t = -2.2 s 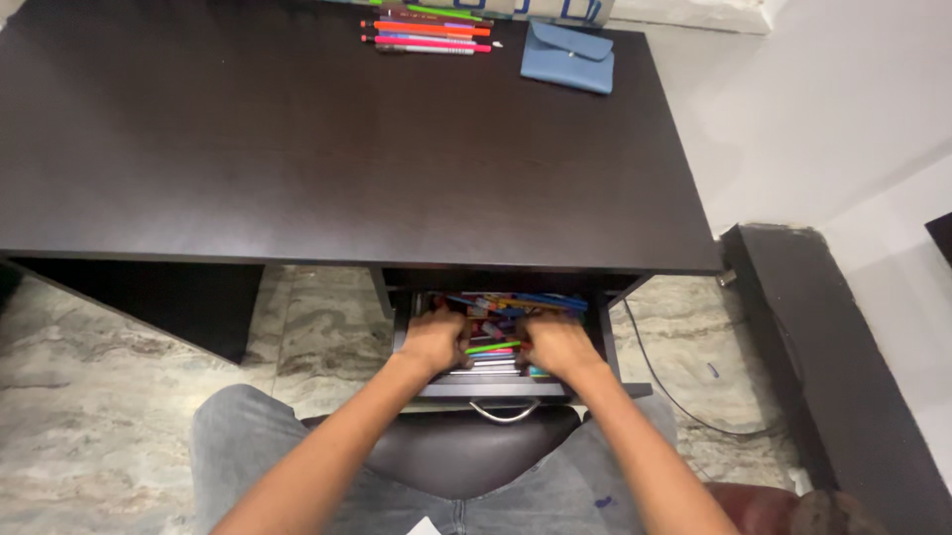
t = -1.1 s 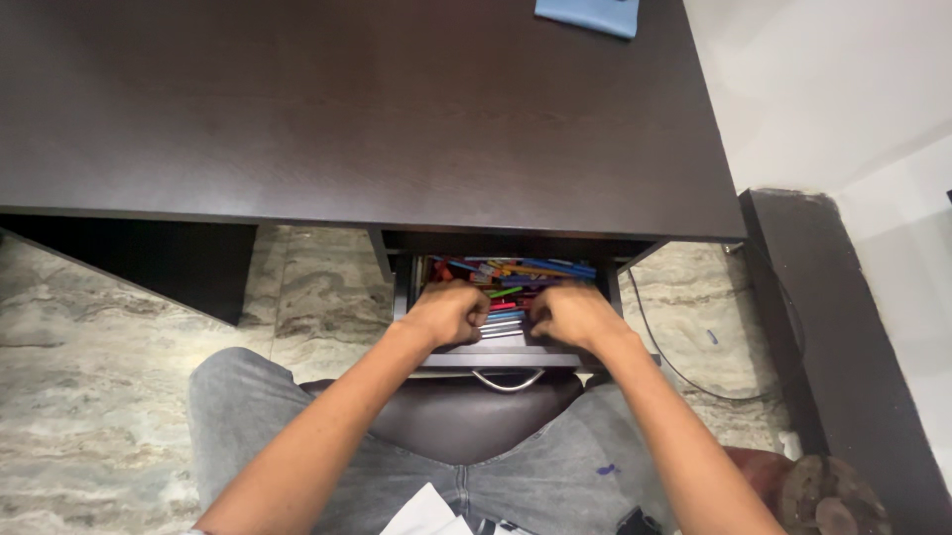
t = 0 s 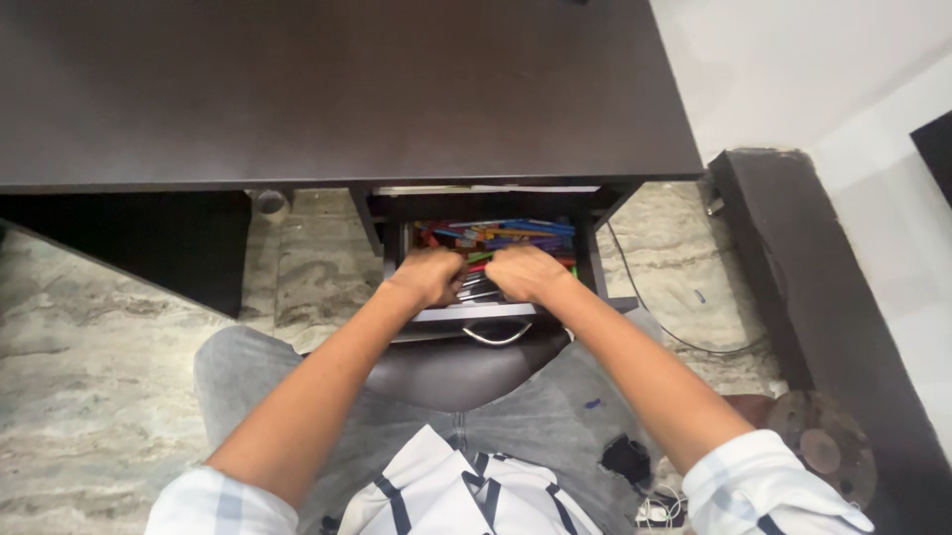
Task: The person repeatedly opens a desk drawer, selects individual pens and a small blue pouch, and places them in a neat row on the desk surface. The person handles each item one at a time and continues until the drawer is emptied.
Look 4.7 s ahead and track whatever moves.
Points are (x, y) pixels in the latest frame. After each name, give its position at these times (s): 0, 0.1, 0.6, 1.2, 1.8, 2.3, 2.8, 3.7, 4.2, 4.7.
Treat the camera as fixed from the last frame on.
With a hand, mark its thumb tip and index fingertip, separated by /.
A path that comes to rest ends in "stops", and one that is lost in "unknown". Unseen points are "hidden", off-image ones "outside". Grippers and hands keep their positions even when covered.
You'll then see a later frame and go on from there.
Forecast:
white-silver pencil: hidden hidden (487, 284) (441, 140) (397, 32) outside outside outside stops
left hand: (452, 290)/(453, 283) (451, 290)/(453, 285) (445, 288)/(444, 276) (360, 143)/(353, 129) (318, 18)/(316, 7) outside outside outside (479, 181)/(479, 188) (474, 306)/(458, 253)
right hand: (509, 285)/(510, 282) (511, 286)/(512, 282) (540, 282)/(540, 278) (528, 148)/(526, 140) (466, 40)/(471, 31) outside outside (432, 14)/(436, 5) (479, 162)/(476, 159) (539, 296)/(551, 265)

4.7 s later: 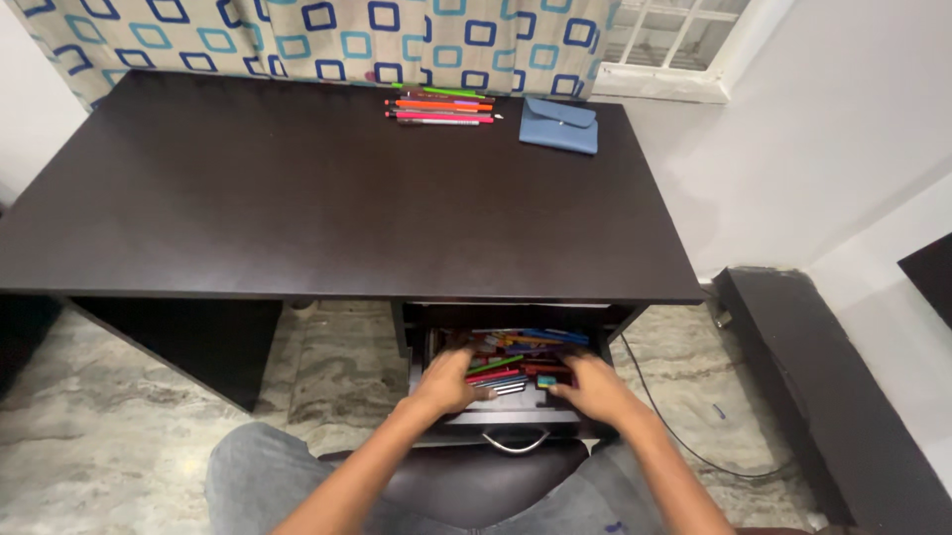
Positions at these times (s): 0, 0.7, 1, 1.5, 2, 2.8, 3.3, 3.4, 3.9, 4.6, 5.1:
white pen with blue cap: hidden (497, 354) (497, 354) (494, 350) (492, 347) (472, 248) (480, 209) (477, 195) (441, 102) (428, 107) (432, 124)
left hand: (494, 395)/(479, 345) (477, 364)/(477, 326) (471, 358)/(476, 340) (461, 345)/(476, 338) (463, 346)/(463, 337) (425, 232)/(418, 239) (437, 210)/(437, 219) (440, 200)/(440, 209) (416, 128)/(412, 127) (411, 124)/(406, 126) (417, 130)/(408, 126)
right hand: (555, 387)/(565, 356) (512, 371)/(516, 333) (536, 358)/(528, 340) (517, 359)/(518, 347) (532, 360)/(527, 348) (520, 257)/(515, 242) (521, 200)/(515, 193) (515, 186)/(511, 180) (460, 125)/(456, 103) (462, 115)/(449, 101) (453, 128)/(449, 113)

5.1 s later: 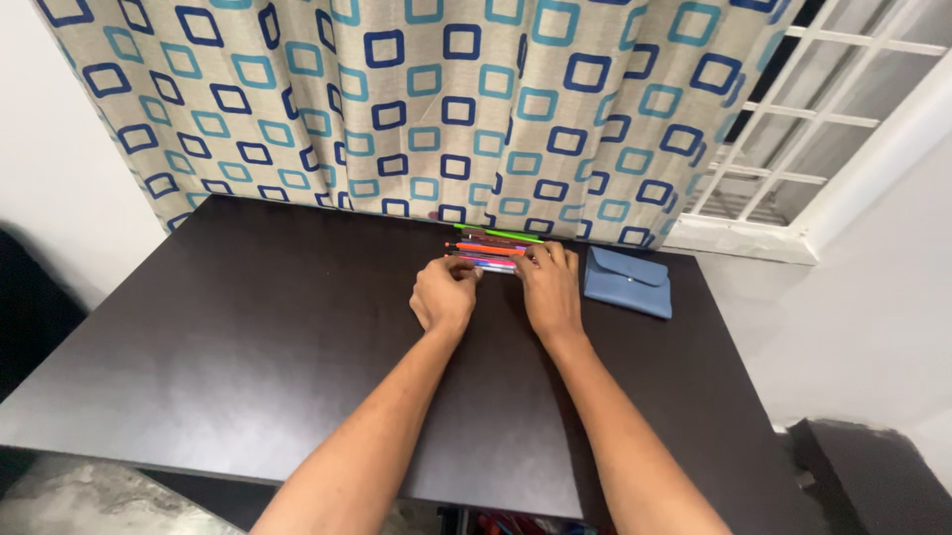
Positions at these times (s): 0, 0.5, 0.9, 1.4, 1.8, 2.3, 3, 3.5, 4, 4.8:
yellow-orange pen: hidden hidden hidden outside outside outside (541, 380) (514, 278) (505, 243) (502, 242)
left hand: (479, 271)/(470, 266) (520, 344)/(521, 335) (555, 527)/(561, 513) outside (543, 531)/(547, 526) (555, 534)/outside (494, 374)/(502, 362) (473, 276)/(469, 266) (466, 242)/(476, 232) (496, 269)/(494, 262)
right hand: (517, 272)/(513, 256) (535, 355)/(530, 350) outside/(573, 528) outside outside outside (582, 392)/(584, 372) (555, 284)/(557, 275) (548, 254)/(543, 244) (538, 274)/(529, 260)

